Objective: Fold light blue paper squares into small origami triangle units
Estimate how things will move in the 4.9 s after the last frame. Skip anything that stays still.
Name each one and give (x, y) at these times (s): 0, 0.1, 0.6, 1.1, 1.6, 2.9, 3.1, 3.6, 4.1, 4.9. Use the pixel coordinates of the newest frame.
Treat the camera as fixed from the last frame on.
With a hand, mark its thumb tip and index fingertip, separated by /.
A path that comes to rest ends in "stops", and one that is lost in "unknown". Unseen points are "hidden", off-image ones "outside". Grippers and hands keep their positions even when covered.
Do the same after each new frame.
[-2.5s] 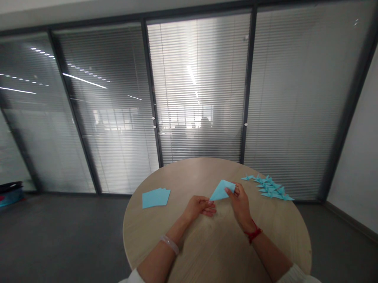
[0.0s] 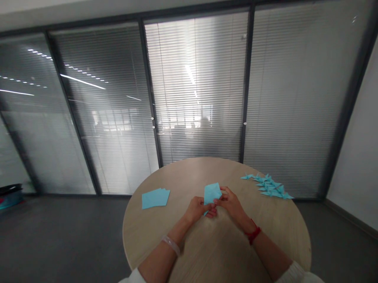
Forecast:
light blue partly folded origami paper: (212, 193) (212, 194) (212, 193) (211, 193) (214, 189) (216, 188) (214, 193) (211, 198) (212, 204) (212, 200)
left hand: (217, 205)/(216, 209) (217, 205)/(216, 209) (216, 205)/(216, 208) (217, 205)/(216, 208) (214, 203)/(213, 208) (204, 192)/(204, 197) (202, 189)/(202, 192) (205, 192)/(199, 185) (210, 197)/(201, 185) (212, 208)/(210, 188)
right hand: (215, 201)/(217, 190) (215, 200)/(217, 191) (218, 195)/(220, 188) (221, 194)/(220, 186) (220, 192)/(224, 184) (218, 195)/(222, 190) (215, 200)/(219, 195) (218, 200)/(215, 187) (215, 199)/(212, 195) (217, 197)/(215, 194)

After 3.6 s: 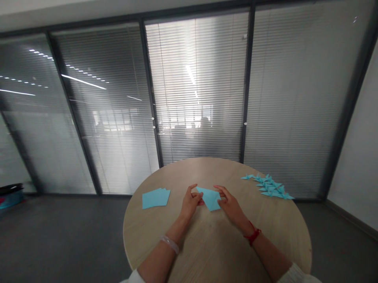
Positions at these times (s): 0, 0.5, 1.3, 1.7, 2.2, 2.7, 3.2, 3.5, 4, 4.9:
light blue partly folded origami paper: (211, 199) (211, 205) (212, 201) (213, 203) (213, 204) (212, 204) (213, 204) (209, 200) (211, 208) (208, 202)
left hand: (205, 192)/(199, 186) (210, 198)/(201, 185) (212, 208)/(210, 189) (210, 203)/(208, 189) (210, 202)/(208, 188) (211, 205)/(209, 191) (209, 204)/(211, 195) (204, 194)/(206, 195) (210, 202)/(212, 198) (203, 191)/(207, 196)
right hand: (218, 201)/(214, 187) (215, 200)/(212, 195) (217, 197)/(215, 195) (217, 198)/(215, 195) (216, 199)/(214, 195) (216, 199)/(213, 195) (216, 198)/(214, 194) (216, 199)/(214, 194) (216, 201)/(215, 194) (215, 196)/(211, 192)

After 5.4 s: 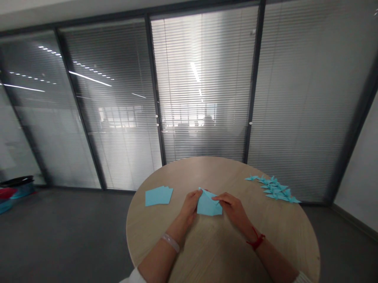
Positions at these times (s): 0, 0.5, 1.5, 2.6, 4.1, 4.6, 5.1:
light blue partly folded origami paper: (209, 204) (208, 203) (210, 209) (211, 214) (210, 218) stops
left hand: (205, 189)/(208, 194) (207, 191)/(207, 194) (212, 197)/(206, 200) (214, 198)/(212, 200) (211, 196)/(210, 203) (214, 202)/(209, 205) (215, 204)/(211, 205)
right hand: (220, 201)/(213, 200) (218, 202)/(211, 200) (213, 205)/(220, 214) (212, 211)/(220, 218) (213, 216)/(220, 222) (212, 211)/(223, 217) (213, 210)/(224, 217)

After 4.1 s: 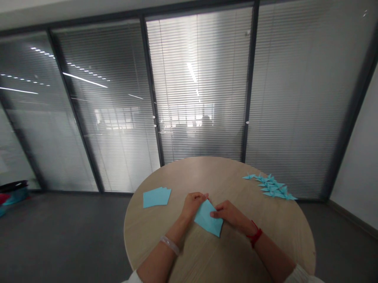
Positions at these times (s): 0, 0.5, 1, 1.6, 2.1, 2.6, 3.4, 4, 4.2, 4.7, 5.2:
light blue partly folded origami paper: (208, 218) (208, 219) (210, 218) (209, 218) (208, 214) (207, 210) (209, 204) (214, 215) (213, 214) (206, 198) (210, 200)
left hand: (209, 195)/(208, 203) (212, 201)/(207, 205) (213, 203)/(209, 204) (212, 204)/(209, 198) (210, 199)/(207, 197) (208, 196)/(204, 196) (201, 187)/(204, 195) (213, 204)/(209, 209) (213, 205)/(210, 213) (206, 195)/(208, 200) (213, 201)/(215, 205)
right hand: (211, 215)/(218, 221) (210, 211)/(221, 216) (211, 209)/(222, 216) (210, 209)/(220, 217) (211, 207)/(221, 215) (213, 205)/(216, 214) (218, 196)/(219, 204) (219, 197)/(217, 203) (218, 198)/(213, 193) (213, 208)/(210, 206) (215, 202)/(216, 205)

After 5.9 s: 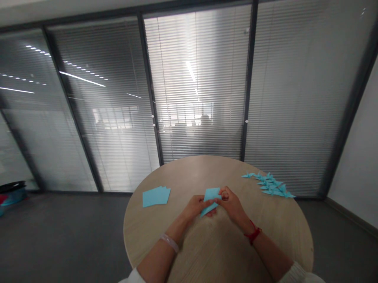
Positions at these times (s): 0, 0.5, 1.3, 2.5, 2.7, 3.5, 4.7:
light blue partly folded origami paper: (211, 199) (210, 199) (217, 194) (217, 192) (217, 192) (217, 193) (214, 194)
left hand: (214, 200)/(216, 205) (214, 201)/(215, 207) (212, 200)/(210, 200) (203, 189)/(206, 188) (202, 188)/(206, 189) (202, 188)/(203, 190) (211, 193)/(210, 198)
right hand: (215, 199)/(220, 196) (214, 199)/(219, 192) (220, 192)/(224, 183) (220, 192)/(224, 184) (220, 192)/(224, 184) (219, 192)/(224, 185) (217, 196)/(219, 190)

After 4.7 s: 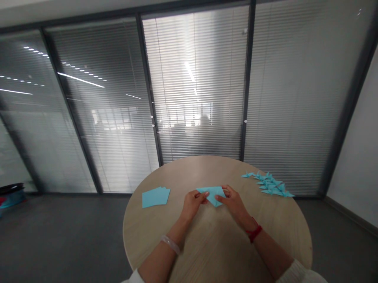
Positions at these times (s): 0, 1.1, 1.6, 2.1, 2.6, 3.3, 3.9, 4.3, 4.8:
left hand: (210, 193)/(209, 198) (211, 196)/(208, 206) (211, 196)/(207, 206) (209, 195)/(207, 206) (210, 198)/(208, 195) (208, 195)/(206, 181) (206, 193)/(206, 183) (198, 186)/(201, 193) (204, 191)/(204, 195)
right hand: (216, 196)/(218, 190) (215, 199)/(215, 193) (214, 200)/(214, 193) (215, 198)/(214, 193) (219, 192)/(216, 196) (219, 193)/(216, 198) (219, 193)/(214, 199) (216, 196)/(211, 203) (217, 193)/(217, 189)

